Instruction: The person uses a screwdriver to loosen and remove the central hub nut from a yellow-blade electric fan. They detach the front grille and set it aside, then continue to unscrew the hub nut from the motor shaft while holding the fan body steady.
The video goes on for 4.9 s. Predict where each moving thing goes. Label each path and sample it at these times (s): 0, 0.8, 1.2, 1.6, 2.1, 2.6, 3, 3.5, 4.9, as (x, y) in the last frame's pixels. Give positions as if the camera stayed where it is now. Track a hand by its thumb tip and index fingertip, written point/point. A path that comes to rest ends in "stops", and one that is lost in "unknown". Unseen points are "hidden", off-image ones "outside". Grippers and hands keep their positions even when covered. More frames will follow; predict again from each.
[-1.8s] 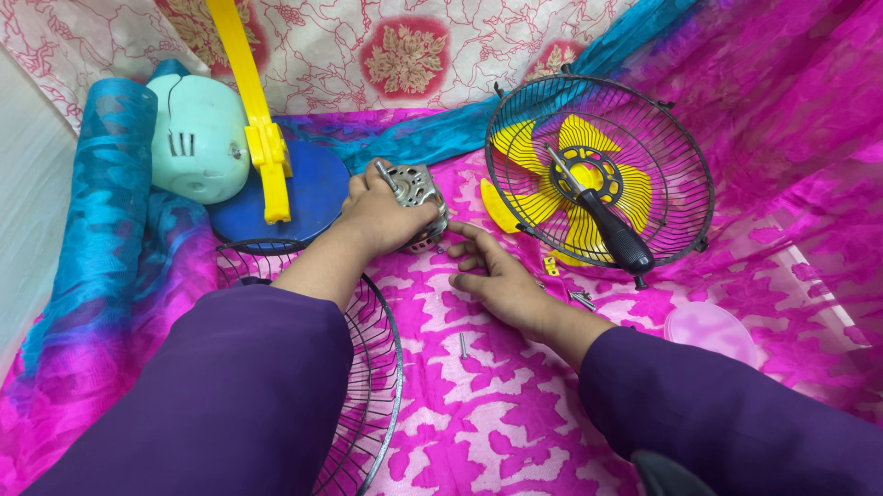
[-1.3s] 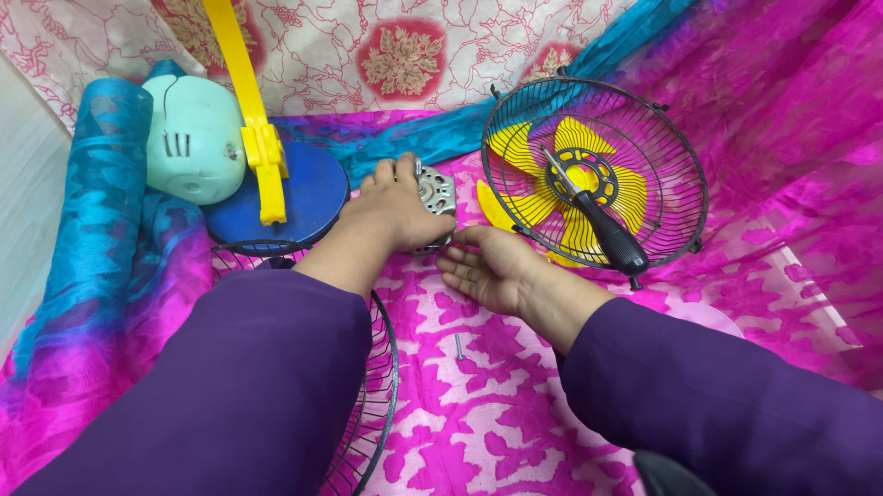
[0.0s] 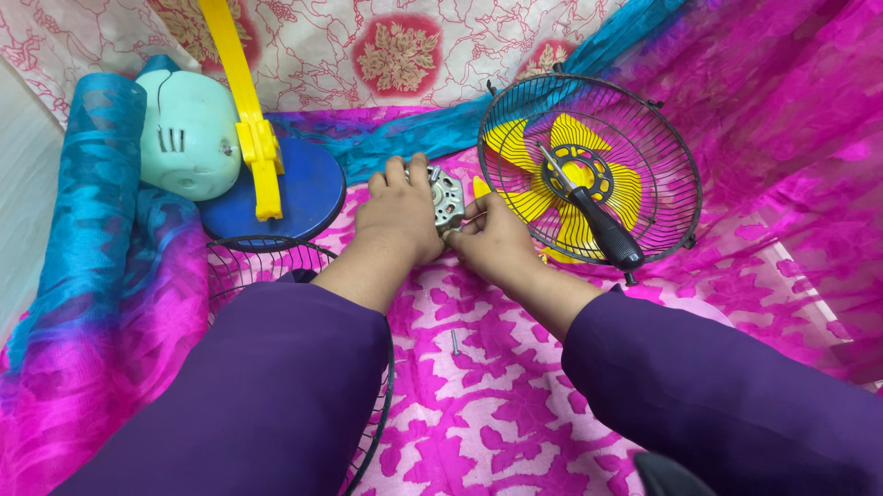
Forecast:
silver metal fan motor: (436, 201) (447, 210) (434, 212) (433, 198) (404, 195) (408, 192) (418, 193) (424, 195) (440, 200)
black-handled screwdriver: (595, 216) (595, 216) (595, 216) (595, 216) (595, 216) (595, 216) (587, 213) (578, 210) (544, 187)
long silver bolt: (469, 220) (468, 255) (468, 273) hidden hidden hidden (477, 278) stops
left hand: (438, 246)/(414, 153) (448, 256)/(432, 160) (453, 257)/(444, 171) (433, 235)/(435, 165) (428, 212)/(389, 167) (430, 213)/(386, 168) (438, 219)/(400, 160) (446, 225)/(400, 154) (434, 243)/(436, 167)
right hand: (448, 236)/(468, 219) (470, 226)/(470, 235) (471, 296)/(480, 283) (476, 305)/(473, 288) (446, 253)/(437, 219) (445, 262)/(425, 249) (521, 202)/(523, 160) (580, 239)/(597, 184) (564, 153)/(606, 134)

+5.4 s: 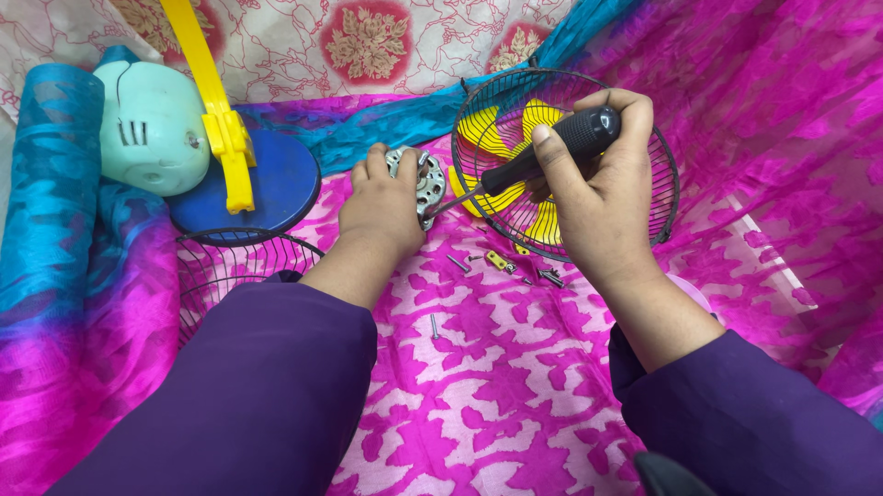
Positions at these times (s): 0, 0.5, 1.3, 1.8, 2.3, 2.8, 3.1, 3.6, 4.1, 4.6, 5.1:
black-handled screwdriver: (521, 168) (522, 167) (522, 167) (521, 164) (510, 158) (509, 158) (501, 156) (504, 150) (488, 138) (472, 128) (477, 126)
right hand: (543, 128)/(584, 106) (543, 129)/(586, 109) (545, 129)/(586, 111) (543, 127)/(584, 107) (523, 131)/(562, 98) (517, 123)/(545, 99) (502, 116)/(535, 102) (520, 135)/(562, 76) (489, 118)/(535, 44) (475, 92)/(490, 39) (502, 99)/(509, 55)

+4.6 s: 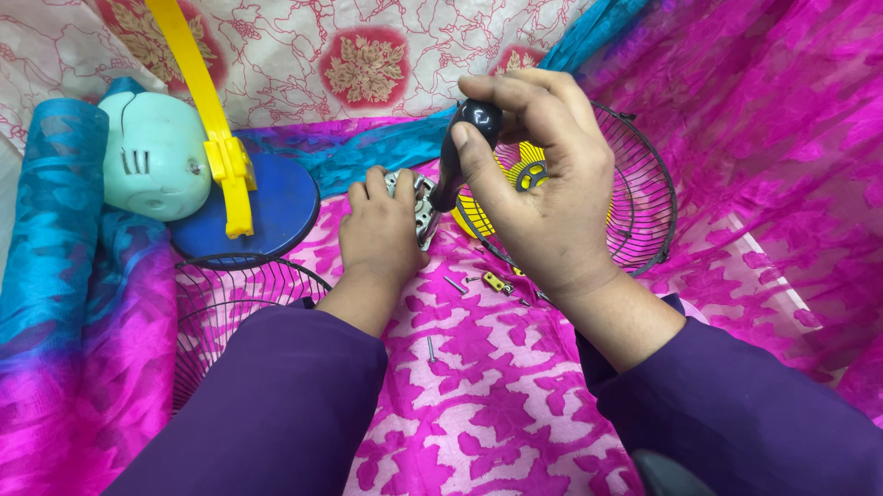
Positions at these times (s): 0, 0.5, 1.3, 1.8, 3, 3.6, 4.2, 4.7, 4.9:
black-handled screwdriver: (454, 171) (459, 166) (455, 174) (456, 166) (450, 171) (474, 192) (565, 176) (570, 205) (559, 210)
left hand: (420, 261)/(404, 175) (422, 260)/(406, 177) (418, 258)/(405, 174) (418, 260)/(405, 175) (419, 258)/(406, 173) (419, 259)/(404, 172) (429, 246)/(405, 170) stops
right hand: (460, 132)/(472, 83) (487, 138)/(492, 97) (465, 142)/(467, 117) (473, 134)/(483, 77) (442, 141)/(484, 129) (455, 144)/(491, 126) (607, 128)/(612, 142) (558, 252)/(567, 226) (538, 258)/(540, 233)

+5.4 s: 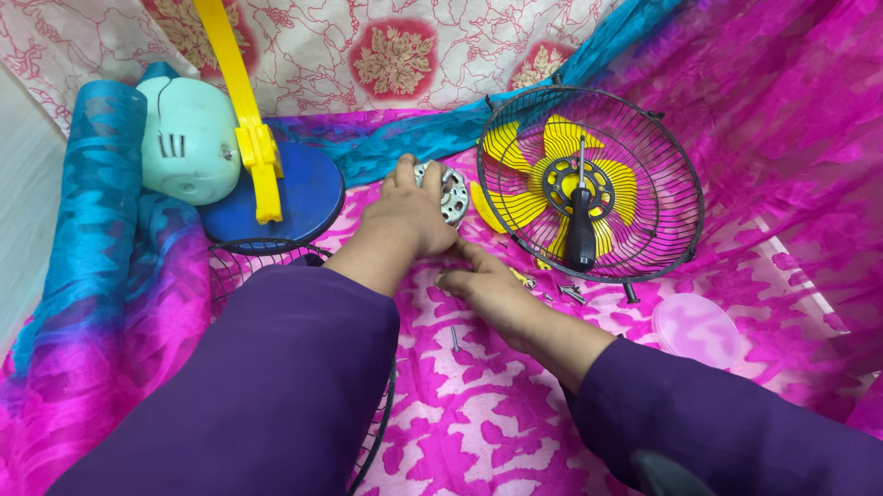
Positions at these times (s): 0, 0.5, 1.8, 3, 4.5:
silver metal fan motor: (440, 197) (442, 195) (430, 190) (430, 193) (409, 184)
left hand: (458, 244)/(432, 163) (457, 238)/(436, 159) (448, 241)/(428, 166) (437, 240)/(430, 168) (429, 187)/(371, 148)
right hand: (439, 283)/(433, 250) (449, 292)/(441, 254) (466, 256)/(463, 225) (442, 250)/(433, 217) (431, 272)/(448, 211)

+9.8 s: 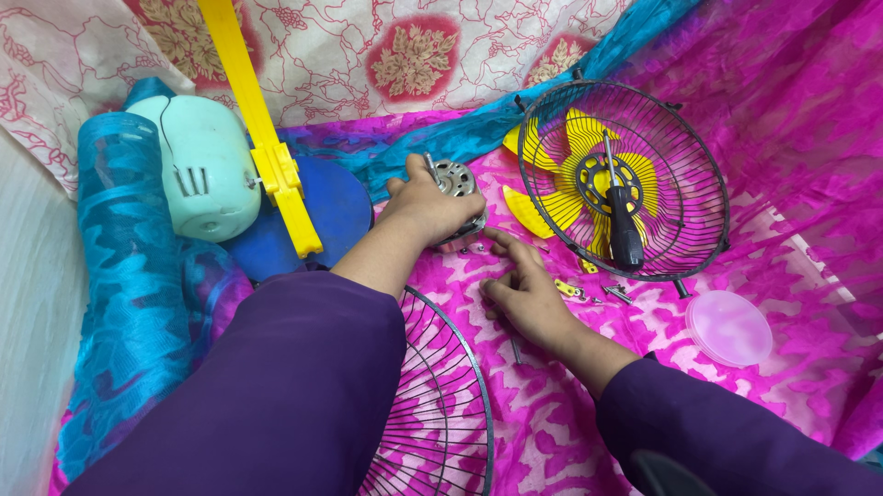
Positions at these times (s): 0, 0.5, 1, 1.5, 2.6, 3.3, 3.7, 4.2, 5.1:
silver metal fan motor: (454, 197) (457, 198) (456, 197) (473, 205) (461, 204) (479, 199) (489, 207) stops
black-handled screwdriver: (621, 212) (621, 212) (621, 212) (621, 212) (621, 208) (667, 150) (649, 146) (607, 169) (571, 150)
long silver bolt: hidden hidden (479, 210) hidden (539, 282) stops
left hand: (483, 207)/(410, 154) (496, 213)/(415, 158) (484, 235)/(417, 158) (496, 254)/(460, 171) (486, 253)/(436, 165) (502, 240)/(468, 158) (495, 265)/(490, 167) (489, 258)/(492, 170) (492, 257)/(491, 170)
right hand: (484, 288)/(486, 233) (499, 220)/(491, 224) (492, 212)/(487, 206) (498, 179)/(508, 170) (601, 239)/(619, 209) (706, 129)/(821, 80) (700, 127)/(837, 71) (646, 155)/(751, 92) (566, 113)/(652, 44)

